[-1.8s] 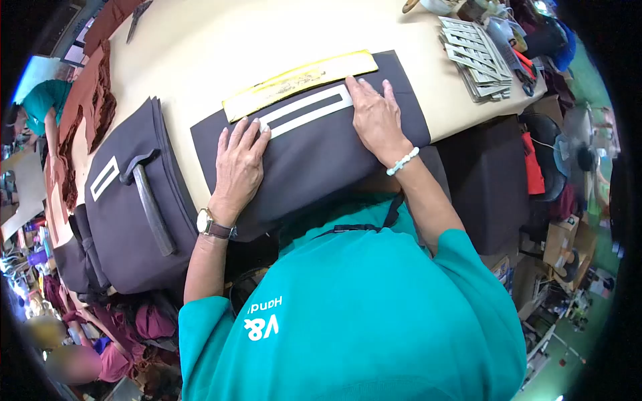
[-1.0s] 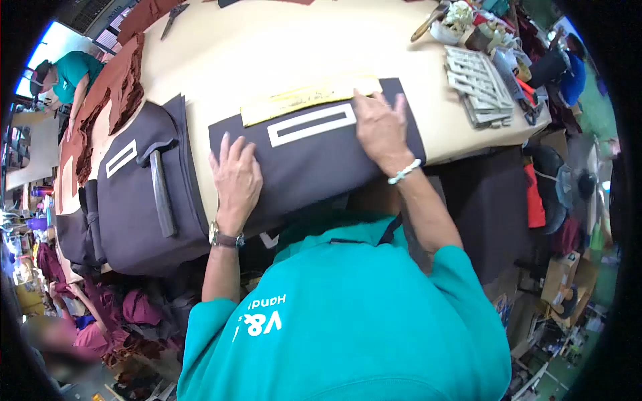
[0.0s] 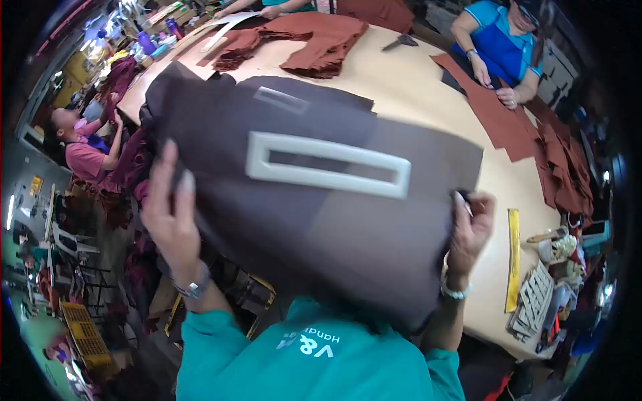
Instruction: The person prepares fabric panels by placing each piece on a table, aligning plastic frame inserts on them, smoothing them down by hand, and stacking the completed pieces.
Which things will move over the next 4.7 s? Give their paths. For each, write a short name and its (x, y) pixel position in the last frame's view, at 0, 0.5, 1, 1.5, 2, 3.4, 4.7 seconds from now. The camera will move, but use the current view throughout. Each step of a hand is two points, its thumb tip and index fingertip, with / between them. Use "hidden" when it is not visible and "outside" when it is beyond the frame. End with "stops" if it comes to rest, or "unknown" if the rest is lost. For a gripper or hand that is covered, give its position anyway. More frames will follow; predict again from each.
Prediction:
hammer: hidden hidden hidden hidden (363, 183) (309, 174) (309, 174)
dark fabric panel: (316, 216) (260, 165) (276, 155) (284, 165) (281, 165) (288, 158) (288, 158)
white rectangular frame insert: (329, 165) (275, 95) (282, 98) (288, 102) stops
dark fabric panel: (462, 384) (462, 384) (462, 384) (462, 384) (462, 384) (462, 384) (460, 397)
left hand: (181, 175)/(172, 143) (222, 92)/(224, 77) (241, 96)/(242, 89) (305, 103)/(287, 88) (305, 107)/(288, 89) (479, 278)/(489, 269) (466, 284)/(465, 284)
right hand: (459, 196)/(469, 199) (339, 128)/(346, 115) (335, 127)/(343, 118) (334, 152)/(343, 120) (406, 173)/(419, 152) (517, 255)/(519, 242) (498, 361)/(494, 362)

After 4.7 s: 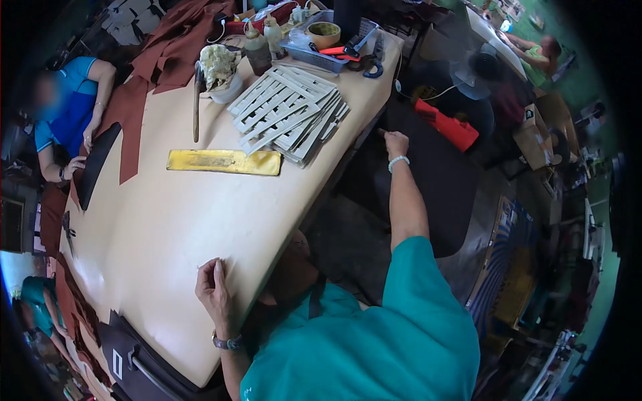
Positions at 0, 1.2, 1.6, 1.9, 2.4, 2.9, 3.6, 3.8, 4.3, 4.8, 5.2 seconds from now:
yellow ruler strip: (224, 161) (224, 161) (224, 161) (224, 161) (224, 161) (206, 164) (161, 296) (161, 296) (161, 296) (161, 296) (167, 278)
dark fabric panel: (426, 180) (191, 266) (189, 260) (200, 288) (217, 284) stops
left hand: (218, 264)/(219, 261) (188, 319)/(194, 314) (194, 312)/(196, 306) (185, 358)/(158, 363) (219, 303)/(191, 293) (185, 320)/(187, 313) (168, 343)/(195, 326) (170, 343)/(190, 325) (168, 339)/(201, 332) (161, 319)/(154, 314) (168, 311)/(152, 306)
right hand: (384, 129)/(386, 133) (162, 294)/(163, 291) (161, 273)/(160, 275) (191, 261)/(180, 233) (234, 280)/(227, 257) (199, 164)/(194, 148) (179, 334)/(172, 330) (179, 341)/(172, 337) (162, 325)/(164, 322) (146, 237)/(133, 202) (209, 235)/(205, 210)

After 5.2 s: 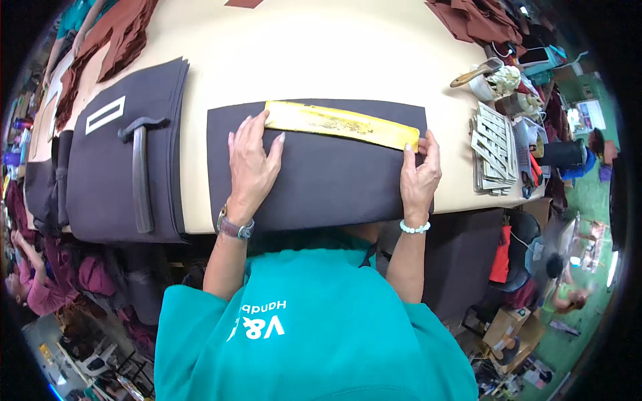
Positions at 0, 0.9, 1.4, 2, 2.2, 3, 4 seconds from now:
yellow ruler strip: (342, 122) (319, 112) (317, 112) (312, 109) (312, 109) (331, 112) (334, 117)
left hand: (279, 138)/(264, 113) (257, 152)/(249, 132) (257, 153)/(249, 131) (257, 153)/(249, 130) (257, 153)/(249, 129) (289, 135)/(283, 114) (372, 144)/(372, 103)
right hand: (412, 148)/(430, 135) (391, 140)/(396, 123) (389, 140)/(395, 123) (389, 140)/(395, 122) (388, 140)/(395, 122) (422, 131)/(435, 119) (471, 195)/(476, 186)

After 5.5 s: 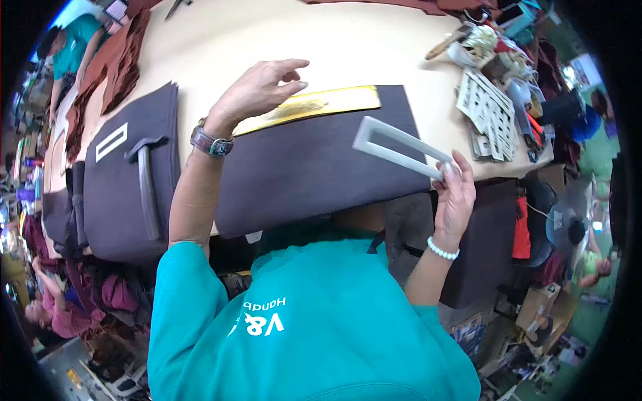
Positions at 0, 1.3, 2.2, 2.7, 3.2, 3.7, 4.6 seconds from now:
white rectangular frame insert: (403, 149) (310, 135) (306, 133) stops
left hand: (303, 83)/(304, 65) (258, 138)/(259, 97) (258, 139)/(260, 101) (257, 136)/(259, 103) (256, 156)/(268, 138) (251, 159)/(266, 137) (236, 165)/(237, 143)
right hand: (449, 166)/(456, 152) (350, 122)/(360, 106) (354, 119)/(364, 102) (351, 122)/(351, 115) (286, 140)/(280, 129) (367, 126)/(366, 104) (371, 105)/(380, 92)

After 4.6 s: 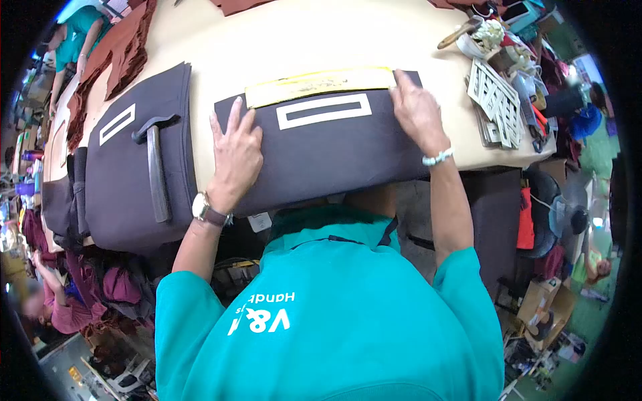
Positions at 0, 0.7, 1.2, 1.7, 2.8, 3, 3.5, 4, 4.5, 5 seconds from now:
yellow ruler strip: (319, 84) (362, 43) (376, 30) stops
hammer: (155, 169) (155, 169) (155, 169) hidden hidden hidden (221, 138) (137, 178) (154, 161) (154, 161)
dark fabric panel: (323, 150) (323, 150) (338, 138) (105, 193) (140, 179) (137, 174) (149, 171) (144, 187) (129, 194) (140, 159)
white rectangular frame insert: (324, 110) (324, 110) (332, 120) (51, 174) (111, 127) (114, 126) (113, 127) (110, 127) (100, 135) (121, 118)
left hand: (254, 142)/(255, 120) (247, 151)/(212, 134) (253, 159)/(255, 135) (45, 261)/(30, 247) (120, 119)/(107, 119) (127, 116)/(113, 117) (127, 116)/(114, 116) (130, 114)/(113, 112) (117, 117)/(108, 114) (118, 119)/(104, 111)
right hand: (390, 87)/(397, 76) (375, 52)/(377, 45) (432, 131)/(435, 130) (154, 62)/(152, 46) (159, 94)/(173, 58) (165, 127)/(155, 85) (227, 92)/(224, 60) (123, 135)/(107, 110) (167, 137)/(141, 105) (405, 156)/(430, 138)

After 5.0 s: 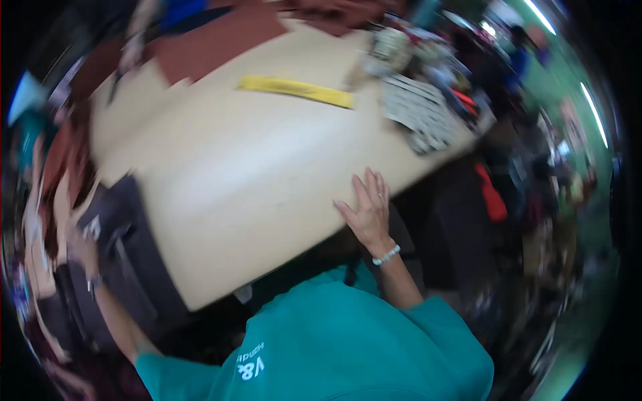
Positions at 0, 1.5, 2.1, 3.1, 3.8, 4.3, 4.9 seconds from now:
yellow ruler strip: (297, 90) (297, 90) (297, 90) (297, 90) (297, 90) (297, 90) (285, 74)
dark fabric panel: (451, 226) (469, 220) (468, 126) (275, 222) (258, 227) (262, 212) (247, 209)
left hand: (87, 230)/(72, 224) (311, 216)/(298, 190) (343, 212)/(306, 167) (277, 222)/(251, 197) (224, 228)/(197, 217) (284, 225)/(253, 197) (287, 233)/(253, 203)
right hand: (339, 203)/(357, 176) (460, 173)/(457, 183) (368, 134)/(360, 148) (325, 200)/(328, 165) (323, 133)/(333, 111) (338, 126)/(342, 100) (282, 66)/(276, 51)

